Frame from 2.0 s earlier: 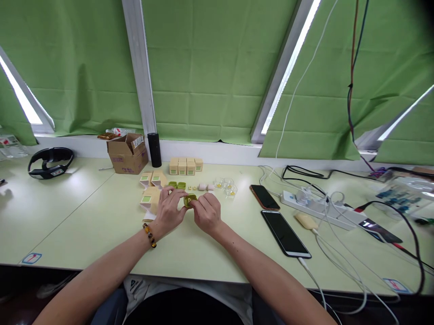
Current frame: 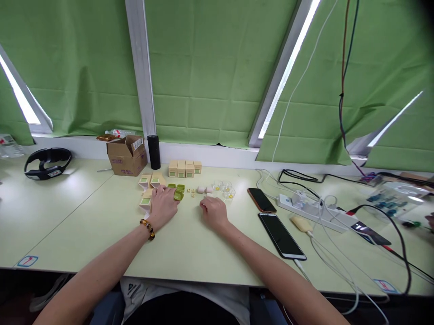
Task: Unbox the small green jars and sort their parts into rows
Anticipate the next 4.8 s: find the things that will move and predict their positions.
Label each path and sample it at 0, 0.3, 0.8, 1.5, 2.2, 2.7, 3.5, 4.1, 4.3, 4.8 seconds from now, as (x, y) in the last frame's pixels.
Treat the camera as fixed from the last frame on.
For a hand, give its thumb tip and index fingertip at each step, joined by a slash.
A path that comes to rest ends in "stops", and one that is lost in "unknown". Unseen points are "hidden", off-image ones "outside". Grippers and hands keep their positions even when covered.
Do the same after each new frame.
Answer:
left hand: (178, 199)/(178, 193) (180, 199)/(180, 196) (175, 198)/(177, 200) (175, 194)/(178, 196) (170, 187)/(172, 189) (172, 182)/(171, 186) (182, 189)/(188, 192) (195, 191)/(200, 189) stops
right hand: (205, 203)/(202, 206) (202, 209)/(200, 211) (202, 209)/(199, 212) (202, 209)/(199, 212) (202, 210)/(199, 212) (203, 210)/(199, 212) (220, 185)/(216, 187) (211, 187)/(209, 186) stops

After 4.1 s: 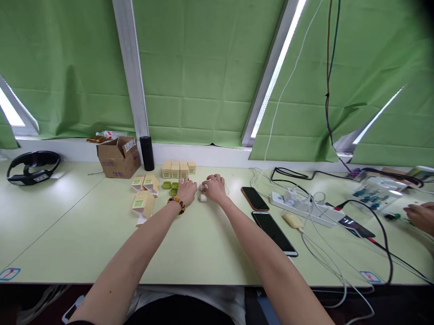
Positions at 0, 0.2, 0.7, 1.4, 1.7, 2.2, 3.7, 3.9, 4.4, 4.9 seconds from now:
left hand: (189, 192)/(194, 190) (190, 189)/(194, 189) (190, 189)/(195, 189) (184, 187)/(190, 186) (177, 194)/(185, 192) (171, 200)/(179, 197) (189, 176)/(190, 165) (190, 174)/(190, 164) (191, 174)/(194, 166) (197, 167)/(195, 158)
right hand: (205, 188)/(203, 186) (205, 188)/(203, 185) (205, 187)/(203, 186) (204, 203)/(202, 195) (207, 197)/(203, 190) (208, 197)/(203, 191) (187, 213)/(187, 213) stops

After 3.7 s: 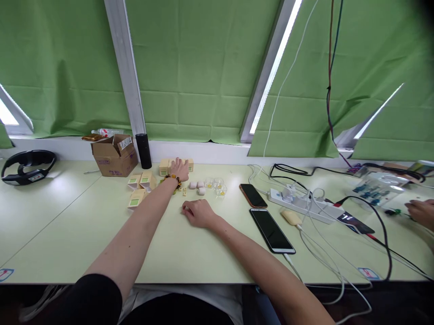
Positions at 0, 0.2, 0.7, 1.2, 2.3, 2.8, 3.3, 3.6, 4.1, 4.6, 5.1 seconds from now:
small tan carton with green label: (191, 165) (191, 165) (192, 165) (197, 163) (184, 204) (181, 207) (180, 208) (180, 208) (180, 201) (184, 205) (184, 203)
left hand: (186, 174)/(188, 162) (188, 172)/(188, 162) (189, 172)/(192, 164) (195, 165)/(193, 156) (183, 207)/(176, 194) (179, 214)/(177, 195) (170, 209)/(173, 192) (181, 219)/(175, 198) (180, 210)/(176, 199) (178, 212)/(185, 201) (176, 211)/(184, 206)
right hand: (185, 211)/(184, 211) (184, 211)/(184, 211) (185, 212)/(184, 212) (186, 211)/(187, 212) (185, 212)/(184, 195) (197, 212)/(188, 192) (199, 205)/(193, 194) (196, 205)/(192, 195) (195, 202)/(193, 192) (189, 211)/(186, 191) (188, 215)/(185, 191)

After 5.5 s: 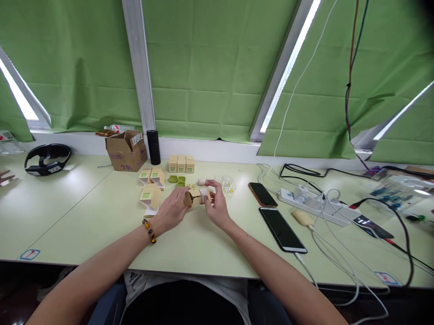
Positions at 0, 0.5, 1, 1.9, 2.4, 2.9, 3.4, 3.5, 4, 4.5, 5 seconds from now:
small tan carton with green label: (195, 197) (195, 195) (193, 194) (191, 198) (185, 190) (182, 182) (186, 181) (186, 183) (194, 190) stops
green jar with clear lid: hidden (194, 191) (192, 194) (198, 191) (201, 189) (200, 198) (197, 205) stops
left hand: (188, 205)/(191, 190) (188, 204)/(194, 190) (186, 202)/(191, 182) (184, 204)/(201, 192) (179, 196)/(192, 183) (179, 186)/(176, 173) (177, 183)/(180, 180) (177, 183)/(181, 181) (183, 188)/(190, 185) (192, 201)/(192, 182) (192, 199)/(192, 184)
right hand: (203, 197)/(207, 182) (212, 190)/(214, 179) (207, 200)/(198, 198) (201, 199)/(198, 198) (206, 188)/(209, 192) (202, 193)/(204, 196) (199, 198)/(199, 199) (199, 197)/(199, 196) (198, 196)/(195, 190) (203, 191)/(201, 187) (199, 192)/(200, 189)

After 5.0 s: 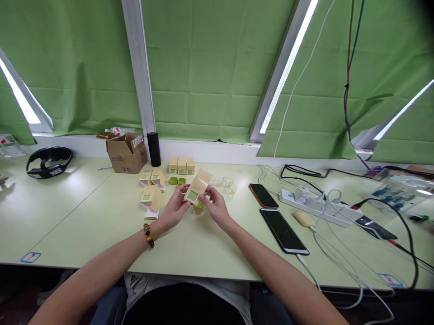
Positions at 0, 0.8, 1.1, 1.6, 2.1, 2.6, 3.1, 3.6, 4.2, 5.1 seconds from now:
small tan carton with green label: (196, 190) (195, 191) (196, 191) (196, 190) (196, 192) (195, 194) (199, 196) (194, 202) (194, 206) (132, 172)
left hand: (193, 201)/(192, 186) (192, 200)/(191, 187) (193, 208)/(192, 186) (193, 203)/(192, 187) (192, 199)/(195, 191) (198, 207)/(192, 191) (193, 200)/(192, 196) (184, 201)/(185, 198) (182, 202)/(182, 201) (131, 177)/(122, 171)
right hand: (200, 194)/(200, 190) (197, 196)/(199, 191) (200, 192)/(200, 191) (201, 192)/(201, 191) (201, 192)/(199, 190) (200, 193)/(197, 193) (200, 195)/(201, 191) (203, 202)/(204, 191) (204, 200)/(209, 190) (208, 194)/(208, 187)

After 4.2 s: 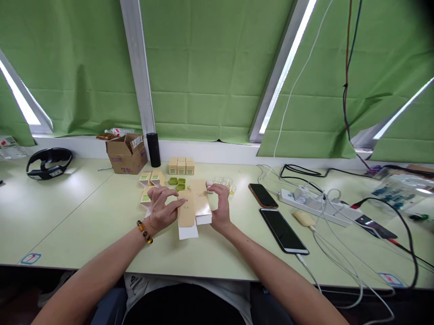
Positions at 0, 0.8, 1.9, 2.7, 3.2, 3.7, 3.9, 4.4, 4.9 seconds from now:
small tan carton with green label: (193, 206) (131, 173) (136, 201) (137, 196) stops
green jar with clear lid: (198, 207) (198, 207) (198, 207) (198, 207) (199, 206) (195, 197) (194, 194) (198, 193) (204, 189)
left hand: (182, 202)/(182, 202) (131, 178)/(122, 171) (136, 193)/(130, 181) (155, 203)/(157, 190) (195, 213)/(198, 194) unknown
right hand: (204, 200)/(208, 190) (207, 194)/(208, 187) (206, 194)/(204, 191) (205, 194)/(203, 191) (210, 203)/(203, 194) (202, 205)/(199, 193) (193, 206)/(197, 190) (197, 200)/(199, 186) (210, 189)/(207, 185)

